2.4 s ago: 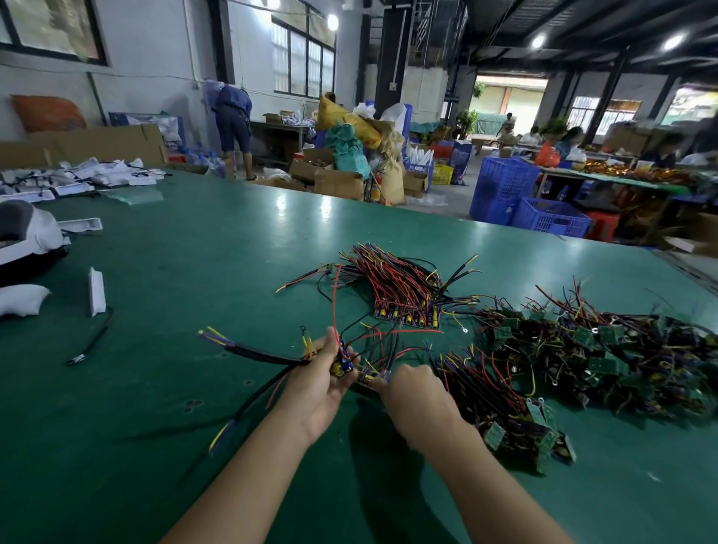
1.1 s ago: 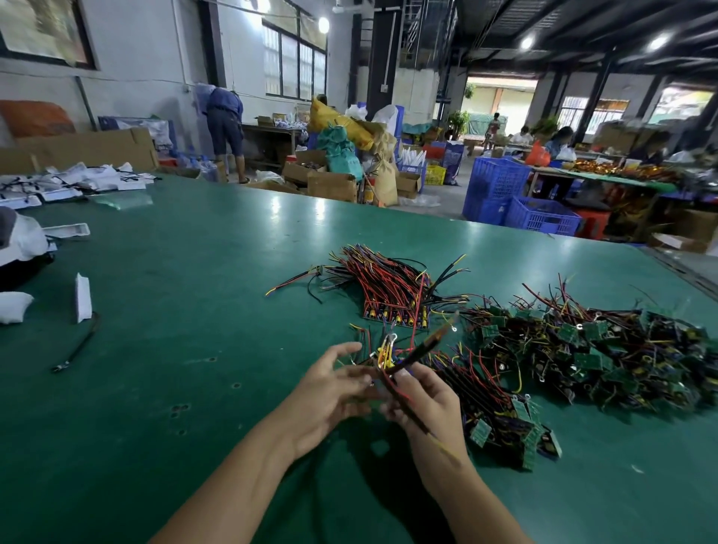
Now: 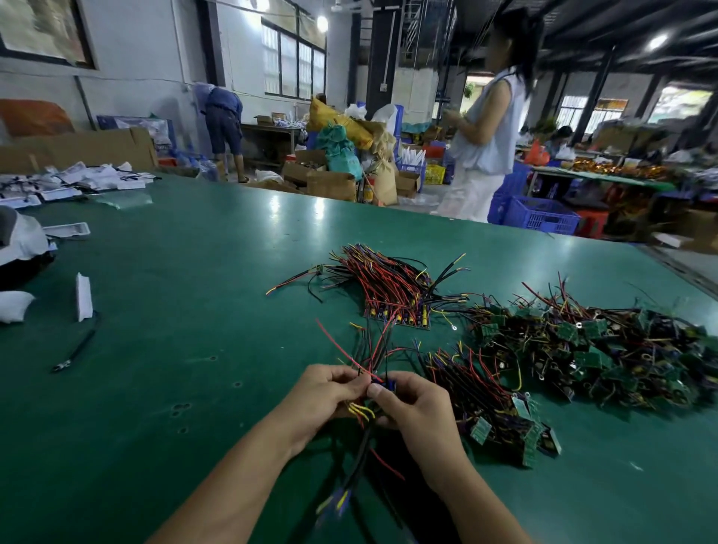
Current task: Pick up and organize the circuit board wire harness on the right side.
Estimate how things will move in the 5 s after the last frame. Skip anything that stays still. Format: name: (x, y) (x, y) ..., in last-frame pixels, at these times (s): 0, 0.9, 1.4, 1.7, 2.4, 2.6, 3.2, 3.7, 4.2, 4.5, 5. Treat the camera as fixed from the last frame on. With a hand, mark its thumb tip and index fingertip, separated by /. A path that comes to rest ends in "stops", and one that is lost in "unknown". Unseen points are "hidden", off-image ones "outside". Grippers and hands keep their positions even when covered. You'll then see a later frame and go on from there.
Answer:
left hand: (370, 380)/(375, 387) (361, 369)/(372, 370) (386, 384)/(371, 382) (386, 388)/(381, 382) (374, 379)/(378, 378) (371, 382)/(376, 378) (366, 367)/(366, 363) (367, 378)/(376, 366) (373, 376)/(374, 373) (376, 386)/(352, 368) (378, 383)/(357, 371)
right hand: (369, 389)/(373, 384) (377, 386)/(380, 380) (381, 388)/(385, 384) (375, 389)/(380, 382) (373, 383)/(370, 391) (375, 383)/(369, 391) (385, 378)/(392, 373) (389, 382)/(384, 372) (385, 384)/(394, 370) (387, 372)/(384, 358) (368, 406)/(359, 381)

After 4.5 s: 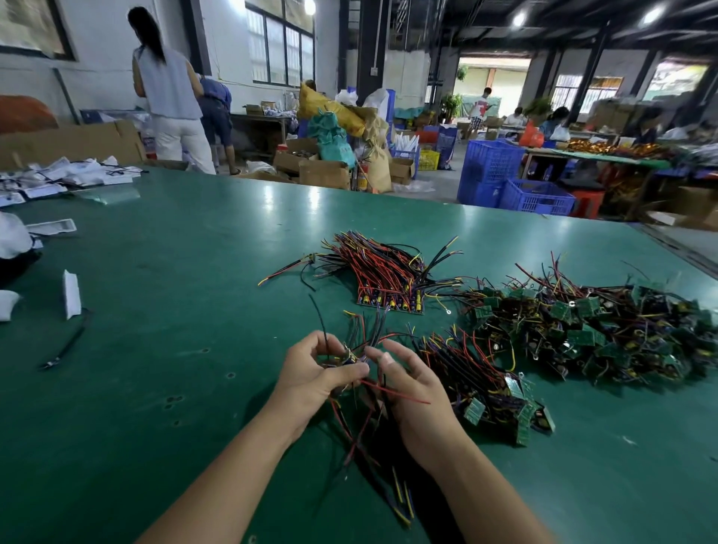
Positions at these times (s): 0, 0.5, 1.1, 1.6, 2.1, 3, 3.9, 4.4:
small circuit board wire harness bunch: (363, 377) (368, 380) (380, 390) (375, 392) (383, 394) (392, 410) (385, 363) (367, 354)
left hand: (369, 372)/(344, 355) (370, 368)/(349, 357) (351, 362)/(345, 325) (376, 354)/(357, 350) (357, 346)/(355, 314) (391, 404)/(420, 387) (386, 360)/(386, 362) (352, 335)/(353, 341)
right hand: (379, 358)/(376, 344) (361, 392)/(351, 368) (360, 379)/(360, 361) (363, 361)/(347, 370) (361, 365)/(365, 359) (396, 352)/(366, 355) (408, 339)/(396, 339) (393, 363)/(399, 349)

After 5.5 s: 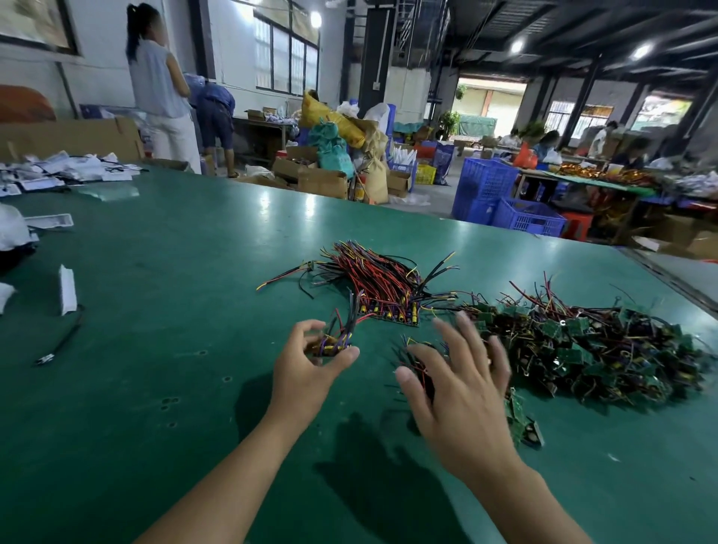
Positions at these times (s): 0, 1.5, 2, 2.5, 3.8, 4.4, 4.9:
small circuit board wire harness bunch: (334, 340) (387, 378) (392, 384) (392, 376) (379, 374) (383, 381) (389, 379)
left hand: (360, 352)/(332, 326) (373, 383)/(376, 382) (372, 385)/(375, 385) (385, 384)/(379, 371) (374, 383)/(353, 373) (378, 392)/(352, 367) (370, 371)/(353, 362)
right hand: (404, 370)/(411, 354) (378, 387)/(372, 387) (381, 387)/(373, 384) (384, 384)/(382, 391) (393, 378)/(398, 380) (390, 384)/(378, 386) (403, 384)/(396, 365)

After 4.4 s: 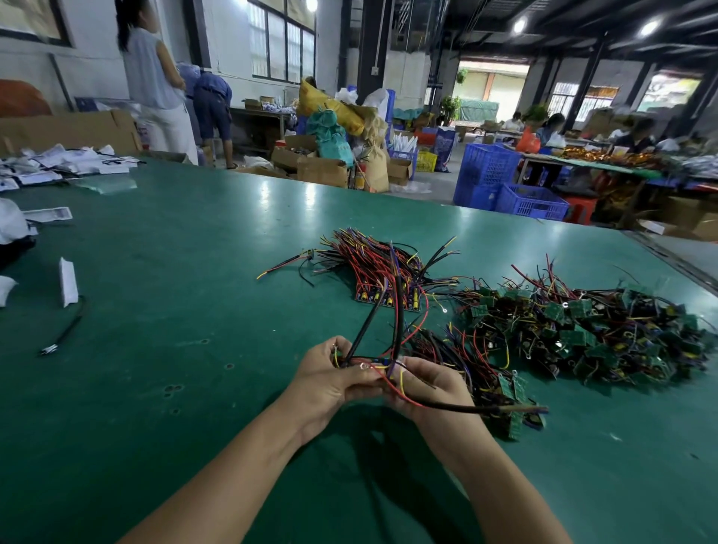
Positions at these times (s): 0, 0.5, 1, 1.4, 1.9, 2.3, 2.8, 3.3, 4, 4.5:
small circuit board wire harness bunch: (381, 361) (386, 360) (386, 361) (389, 358) (397, 362) (399, 367) (398, 370) (407, 370) (394, 374) (395, 364)
left hand: (379, 376)/(353, 352) (370, 355)/(354, 347) (362, 347)/(343, 346) (364, 348)/(340, 342) (394, 373)/(350, 367) (379, 360)/(347, 364) (369, 357)/(356, 348) (354, 351)/(348, 315) (380, 344)/(387, 346) (374, 337)/(399, 341)
right hand: (391, 368)/(379, 370) (404, 368)/(397, 349) (408, 344)/(369, 360) (387, 374)/(388, 346) (391, 361)/(388, 353) (416, 340)/(389, 354) (418, 344)/(397, 349) (403, 350)/(391, 369) (401, 357)/(381, 351) (377, 359)/(366, 372)

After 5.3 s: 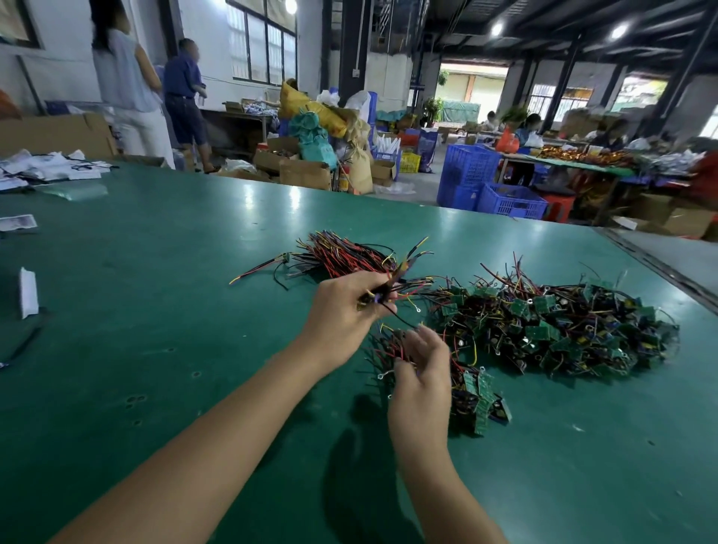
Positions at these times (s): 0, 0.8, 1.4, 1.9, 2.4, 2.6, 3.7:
small circuit board wire harness bunch: (384, 294) (423, 359) (422, 366) (412, 312) (406, 315) (411, 341) hidden
small pile of green wired circuit boards: (462, 390) (462, 390) (462, 390) (462, 390) (462, 390) (462, 390) (431, 376)
left hand: (393, 309)/(406, 297) (385, 344)/(437, 332) (413, 343)/(445, 346) (421, 298)/(428, 287) (394, 283)/(392, 280) (400, 322)/(394, 316) (408, 315)/(366, 354)
right hand: (404, 363)/(411, 325) (448, 330)/(468, 359) (482, 330)/(466, 328) (481, 335)/(471, 332) (478, 341)/(464, 331) (465, 331)/(448, 324) (443, 320)/(453, 347)

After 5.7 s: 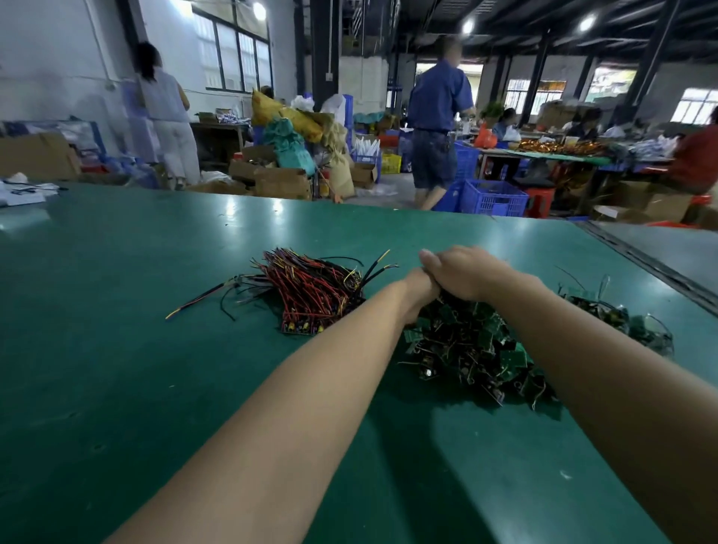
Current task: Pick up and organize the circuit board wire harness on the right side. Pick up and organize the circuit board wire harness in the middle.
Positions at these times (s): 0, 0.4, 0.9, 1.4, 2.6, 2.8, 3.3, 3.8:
stack of circuit board panels with red and black wires: (314, 292) (314, 292) (314, 288) (315, 288) (307, 295) (297, 301) (273, 320) (250, 349)
single small board with red and black cable: (211, 292) (211, 292) (211, 292) (211, 292) (203, 307) (165, 289) (214, 263) (207, 303)
left hand: (438, 273)/(443, 275) (306, 309)/(307, 299) (291, 314)/(278, 305) (295, 312)/(285, 302) (166, 324)/(164, 317) (132, 309)/(135, 304) (186, 308)/(204, 292) (171, 336)/(188, 320)
right hand: (422, 249)/(439, 274) (423, 281)/(442, 287) (319, 345)/(322, 322) (328, 344)/(355, 324) (335, 329)/(336, 307) (335, 337)/(344, 331) (253, 388)/(279, 376) (289, 316)/(274, 317)

